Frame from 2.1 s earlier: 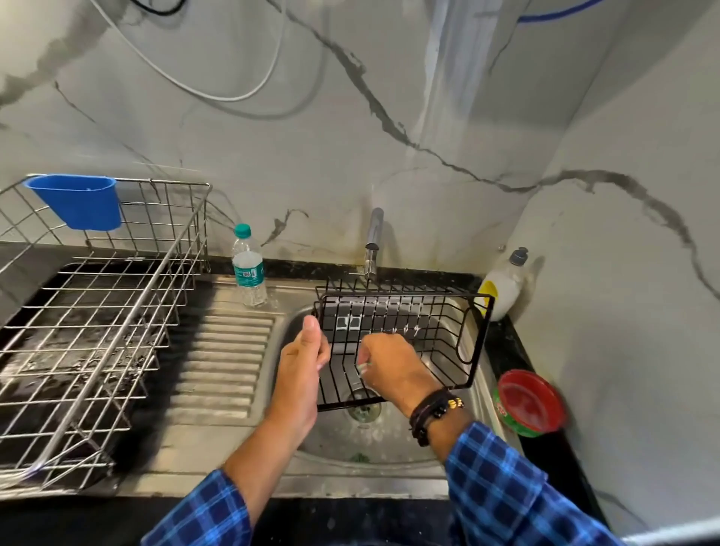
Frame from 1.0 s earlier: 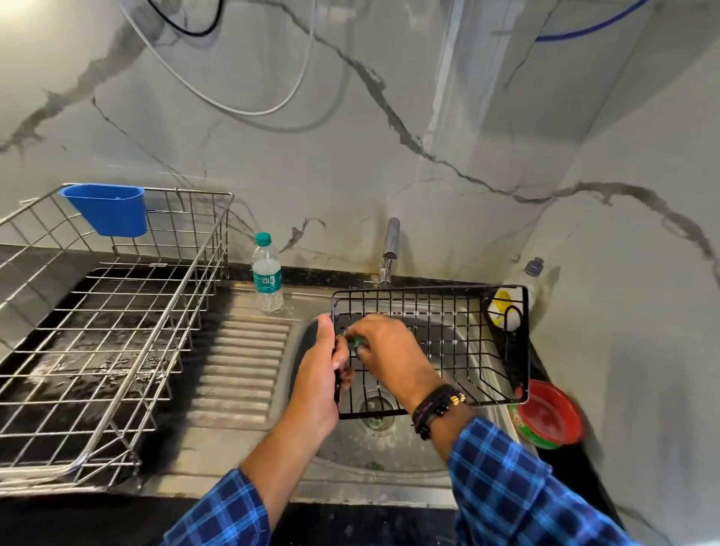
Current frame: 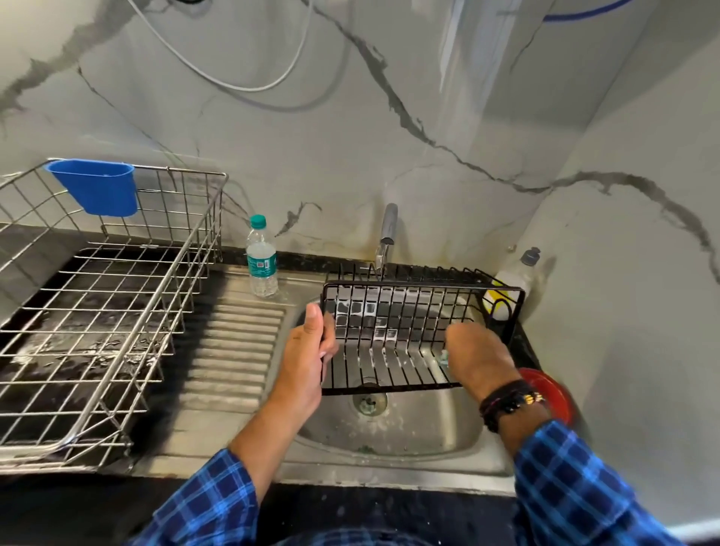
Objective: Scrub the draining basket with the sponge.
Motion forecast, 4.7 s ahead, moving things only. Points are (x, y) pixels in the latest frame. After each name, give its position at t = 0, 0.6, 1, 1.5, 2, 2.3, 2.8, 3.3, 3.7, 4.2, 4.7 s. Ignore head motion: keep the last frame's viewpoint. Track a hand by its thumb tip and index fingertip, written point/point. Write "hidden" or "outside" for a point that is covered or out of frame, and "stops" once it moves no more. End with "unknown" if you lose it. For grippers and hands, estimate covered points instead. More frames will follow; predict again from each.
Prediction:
black wire draining basket: (414, 332) (407, 332) (408, 332) (423, 337) (421, 333) (451, 311) (417, 319) (413, 311) (399, 302) (412, 298) (411, 293)
small green sponge: (444, 359) (438, 329) (434, 309) (429, 284) (458, 276) (404, 268) (471, 259) (460, 285) (452, 306) (442, 332) (408, 330)
left hand: (318, 302)/(327, 347) (312, 296)/(328, 322) (321, 291)/(329, 326) (331, 303)/(356, 352) (318, 307)/(335, 364) (337, 297)/(358, 349) (318, 305)/(336, 357) (316, 273)/(338, 318) (327, 280)/(330, 324) (333, 275)/(334, 321) (321, 278)/(328, 328)
right hand: (457, 345)/(452, 343) (447, 336)/(438, 331) (450, 327)/(438, 307) (422, 281)/(430, 276) (454, 279)/(472, 265) (389, 272)/(398, 264) (454, 274)/(472, 257) (464, 297)/(451, 286) (464, 324)/(450, 315) (450, 328)/(444, 331) (417, 329)/(404, 323)

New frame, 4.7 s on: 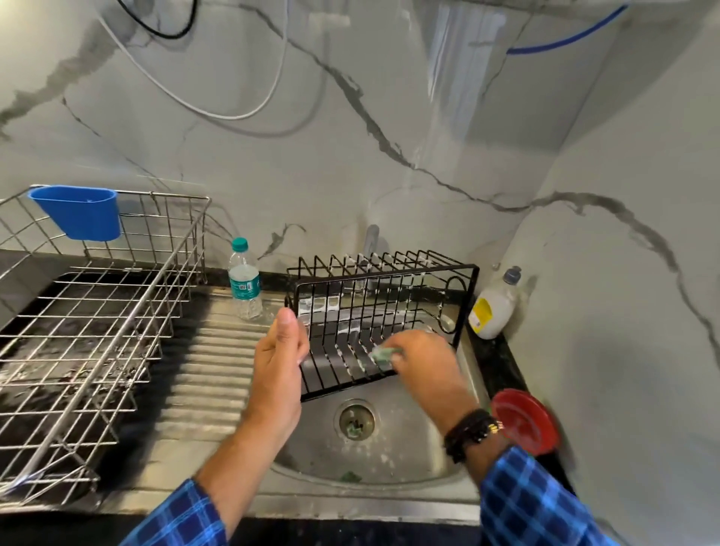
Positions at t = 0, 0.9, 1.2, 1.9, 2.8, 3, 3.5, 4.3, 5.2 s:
black wire draining basket: (379, 321) (399, 318) (392, 311) (400, 312) (431, 323) (433, 325) (384, 324) (372, 382) (373, 390)
small green sponge: (385, 355) (336, 368) (342, 344) (335, 367) (332, 301) (321, 292) (349, 312) (391, 343) (418, 365)
left hand: (286, 308)/(296, 357) (285, 307)/(303, 359) (270, 318)/(292, 370) (269, 321)/(293, 375) (306, 324)/(327, 370) (307, 324)/(340, 366) (281, 322)/(304, 375) (371, 416)/(343, 408) (315, 335)/(328, 347)
right hand: (394, 354)/(381, 348) (331, 372)/(322, 368) (339, 346)/(330, 342) (332, 370)/(333, 357) (322, 305)/(323, 299) (324, 293)/(316, 289) (407, 258)/(404, 247) (385, 338)/(373, 343) (409, 355)/(415, 381)

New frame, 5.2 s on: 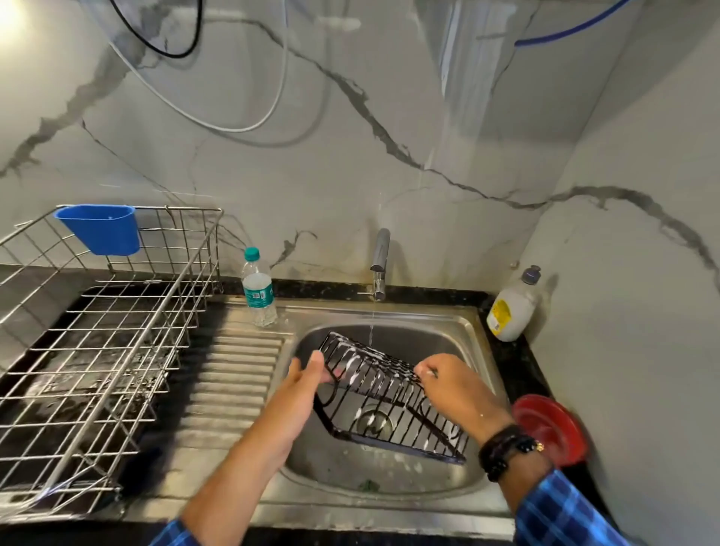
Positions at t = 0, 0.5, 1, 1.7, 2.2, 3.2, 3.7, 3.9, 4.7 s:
black wire draining basket: (385, 400) (370, 371) (386, 357) (352, 361) (347, 360) (348, 355) (363, 364) (359, 360) (364, 339)
small green sponge: (431, 373) (443, 357) (339, 351) (358, 338) (372, 329) (384, 319) (322, 322) (369, 313) (456, 307)
left hand: (323, 345)/(338, 356) (285, 335)/(319, 351) (294, 330)/(318, 339) (286, 336)/(313, 351) (292, 340)/(311, 364) (295, 328)/(314, 343) (332, 318)/(340, 328) (327, 323)/(343, 330) (261, 310)/(296, 316)
right hand: (421, 362)/(428, 389) (424, 347)/(427, 336) (359, 405)/(314, 365) (394, 325)/(380, 293) (373, 327)/(362, 313) (397, 320)/(387, 311) (341, 336)/(323, 319) (386, 320)/(374, 308) (466, 320)/(462, 302)

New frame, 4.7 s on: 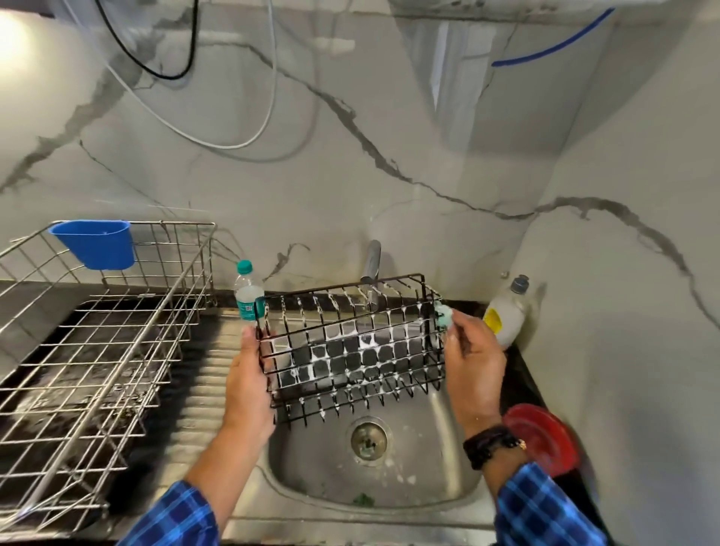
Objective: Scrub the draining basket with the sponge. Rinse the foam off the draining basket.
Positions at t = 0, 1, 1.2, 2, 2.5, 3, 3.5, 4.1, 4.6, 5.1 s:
black wire draining basket: (352, 349) (333, 314) (329, 320) (341, 341) (337, 385) (355, 328) (371, 325) (367, 333) (359, 322) (363, 330)
small green sponge: (443, 316) (357, 374) (373, 407) (482, 429) (537, 440) stops
left hand: (250, 322)/(285, 327) (266, 355)/(292, 367) (266, 359)/(278, 381) (266, 365)/(284, 369) (258, 350)/(286, 359) (308, 309)/(327, 325) (323, 305)/(335, 324) (323, 316)/(341, 334) (322, 306)/(336, 315) (333, 310)/(345, 338)
right hand: (453, 329)/(449, 311) (352, 392)/(353, 402) (383, 416)/(385, 423) (524, 441)/(531, 429) (469, 393)/(463, 382) (361, 319)/(394, 300) (374, 309)/(395, 291) (372, 312)/(385, 309) (343, 296)/(357, 298) (332, 305)/(333, 303)

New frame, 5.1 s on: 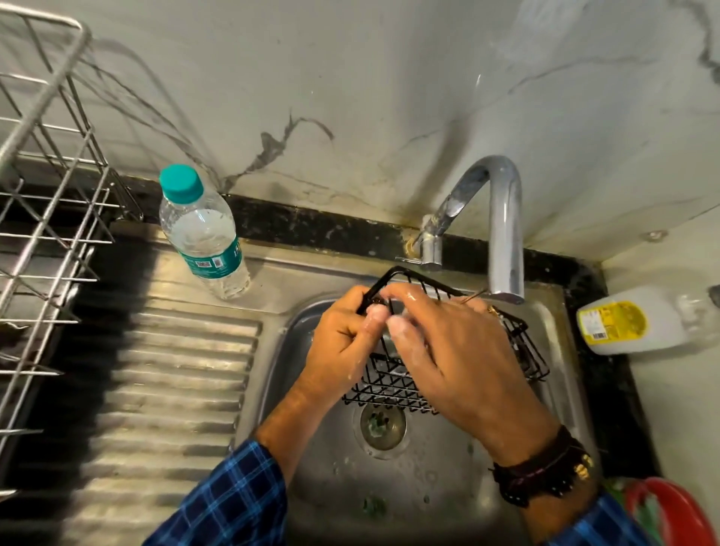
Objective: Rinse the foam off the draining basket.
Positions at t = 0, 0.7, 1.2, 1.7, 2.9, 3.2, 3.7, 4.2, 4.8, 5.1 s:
black wire draining basket: (433, 343) (449, 333) (407, 360) (423, 336) (432, 352) (394, 303) (383, 304) (395, 330) (438, 335) (446, 341)
left hand: (381, 297)/(390, 337) (399, 290)/(400, 310) (334, 286)/(332, 316) (333, 258)/(335, 285) (370, 288)/(406, 341) (294, 301)/(332, 351) (294, 305)/(343, 352) (313, 318)/(362, 366) (279, 317)/(283, 305) (420, 305)/(417, 292)
right hand: (395, 315)/(385, 289) (406, 371)/(436, 361) (417, 350)/(418, 298) (423, 347)/(423, 295) (427, 362)/(457, 293) (436, 422)/(449, 351) (434, 344)/(441, 314) (407, 308)/(411, 283) (454, 319)/(427, 303) (460, 324)/(450, 306)

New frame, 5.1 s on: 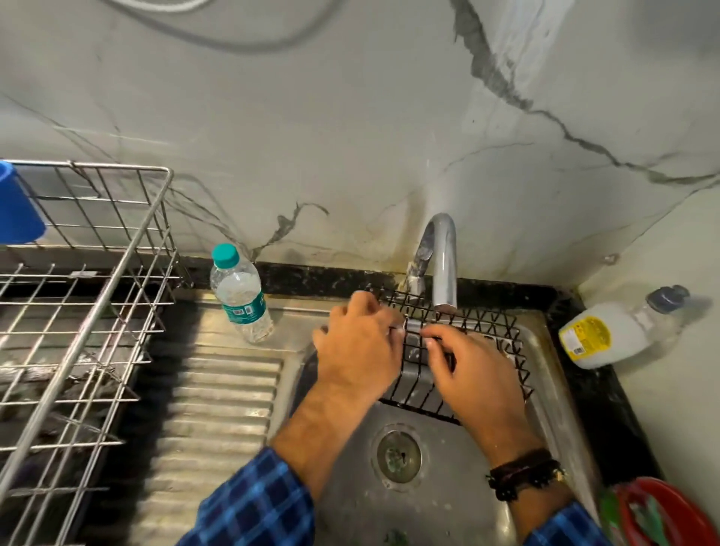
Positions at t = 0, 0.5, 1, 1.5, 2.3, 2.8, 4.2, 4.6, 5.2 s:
black wire draining basket: (422, 355) (446, 378) (430, 357) (382, 368) (395, 368) (389, 372) (489, 300) (455, 298) (437, 289)
left hand: (398, 328)/(397, 319) (418, 361)/(419, 343) (409, 325)/(403, 317) (353, 343)/(356, 339) (364, 323)/(366, 321) (364, 342)/(366, 332) (395, 297)/(423, 323) (359, 265)/(377, 298) (340, 280)/(374, 292)
right hand: (428, 339)/(422, 327) (448, 360)/(443, 348) (500, 363)/(492, 345) (373, 371)/(375, 321) (421, 350)/(413, 345) (412, 381)/(412, 374) (477, 351)/(517, 317) (409, 392)/(410, 353) (406, 404)/(388, 349)

